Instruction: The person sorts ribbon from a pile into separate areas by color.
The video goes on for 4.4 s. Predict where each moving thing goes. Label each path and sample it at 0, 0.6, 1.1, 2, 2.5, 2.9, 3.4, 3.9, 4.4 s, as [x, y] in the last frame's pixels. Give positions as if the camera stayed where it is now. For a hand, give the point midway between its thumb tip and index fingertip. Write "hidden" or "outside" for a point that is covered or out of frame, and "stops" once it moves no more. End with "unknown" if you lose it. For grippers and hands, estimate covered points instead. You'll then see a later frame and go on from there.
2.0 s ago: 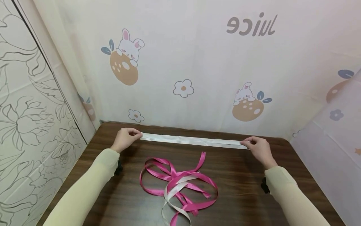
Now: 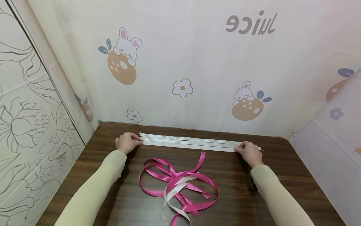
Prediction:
white satin ribbon: [168, 201] [168, 201] [168, 201] [168, 201] [168, 201] [168, 201] [168, 201] [175, 212] [182, 212]
left hand: [145, 142] [142, 138] [146, 133] [165, 154] [173, 183] [176, 197] [176, 207] [176, 210] [179, 211]
right hand: [244, 150] [246, 146] [249, 143] [228, 159] [214, 183] [202, 196] [191, 212] [187, 219] [196, 216]

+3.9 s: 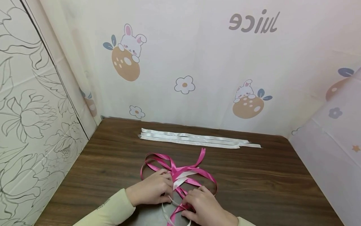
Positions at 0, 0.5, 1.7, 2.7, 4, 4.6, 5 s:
white satin ribbon: [177, 203] [184, 203] [211, 173] [215, 159] [199, 138] [197, 139] [197, 144]
left hand: [177, 203] [180, 203] [163, 173] [150, 154] [142, 132] [145, 135] [145, 138]
right hand: [187, 212] [196, 209] [233, 180] [245, 165] [267, 143] [261, 144] [259, 148]

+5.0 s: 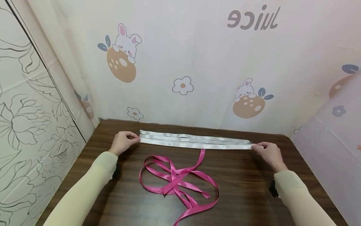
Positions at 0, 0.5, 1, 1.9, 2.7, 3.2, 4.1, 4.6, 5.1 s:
pink satin ribbon: [141, 177] [141, 177] [141, 177] [141, 177] [141, 177] [141, 177] [141, 177] [141, 177] [182, 178]
left hand: [144, 140] [144, 143] [144, 143] [142, 142] [140, 140] [147, 145] [175, 155] [189, 165] [196, 169]
right hand: [260, 148] [259, 152] [259, 154] [264, 154] [270, 151] [254, 151] [217, 155] [206, 164] [203, 169]

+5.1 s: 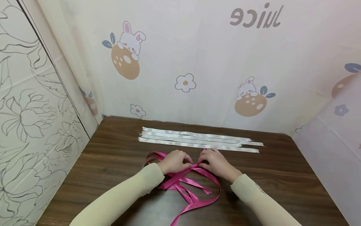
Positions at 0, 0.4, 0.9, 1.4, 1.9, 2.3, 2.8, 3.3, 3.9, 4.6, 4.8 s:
pink satin ribbon: [184, 171] [184, 173] [198, 165] [199, 162] [198, 161] [198, 159] [200, 155] [203, 151] [206, 149] [203, 151] [203, 152]
left hand: [198, 166] [200, 169] [201, 169] [200, 167] [194, 166] [189, 164] [177, 158] [160, 148] [144, 139] [146, 143] [146, 144]
right hand: [205, 166] [206, 166] [213, 162] [227, 157] [243, 154] [257, 154] [274, 153] [282, 155] [280, 157] [272, 157] [270, 158]

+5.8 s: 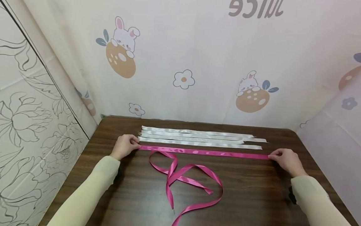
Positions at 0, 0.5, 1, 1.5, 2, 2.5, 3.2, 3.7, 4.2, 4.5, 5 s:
pink satin ribbon: [166, 154] [166, 154] [166, 154] [166, 154] [166, 154] [166, 154] [166, 154] [168, 154] [172, 155] stops
left hand: [144, 145] [143, 145] [143, 144] [145, 139] [150, 143] [159, 150] [161, 153] [165, 155] [172, 158] stops
right hand: [278, 158] [285, 158] [291, 158] [294, 152] [276, 150] [246, 149] [203, 150] [185, 158] [177, 160] [178, 158] [183, 156]

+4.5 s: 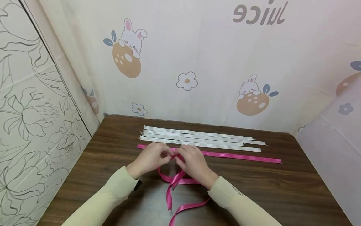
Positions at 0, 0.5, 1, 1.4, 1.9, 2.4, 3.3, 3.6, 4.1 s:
pink satin ribbon: [174, 155] [176, 155] [178, 151] [184, 146] [195, 140] [202, 138] [206, 137] [205, 138] [204, 141]
left hand: [177, 158] [176, 158] [177, 154] [174, 150] [166, 146] [157, 145] [146, 137] [143, 136] [138, 135]
right hand: [180, 157] [185, 155] [190, 151] [202, 146] [224, 141] [238, 140] [248, 142] [252, 143] [264, 148]

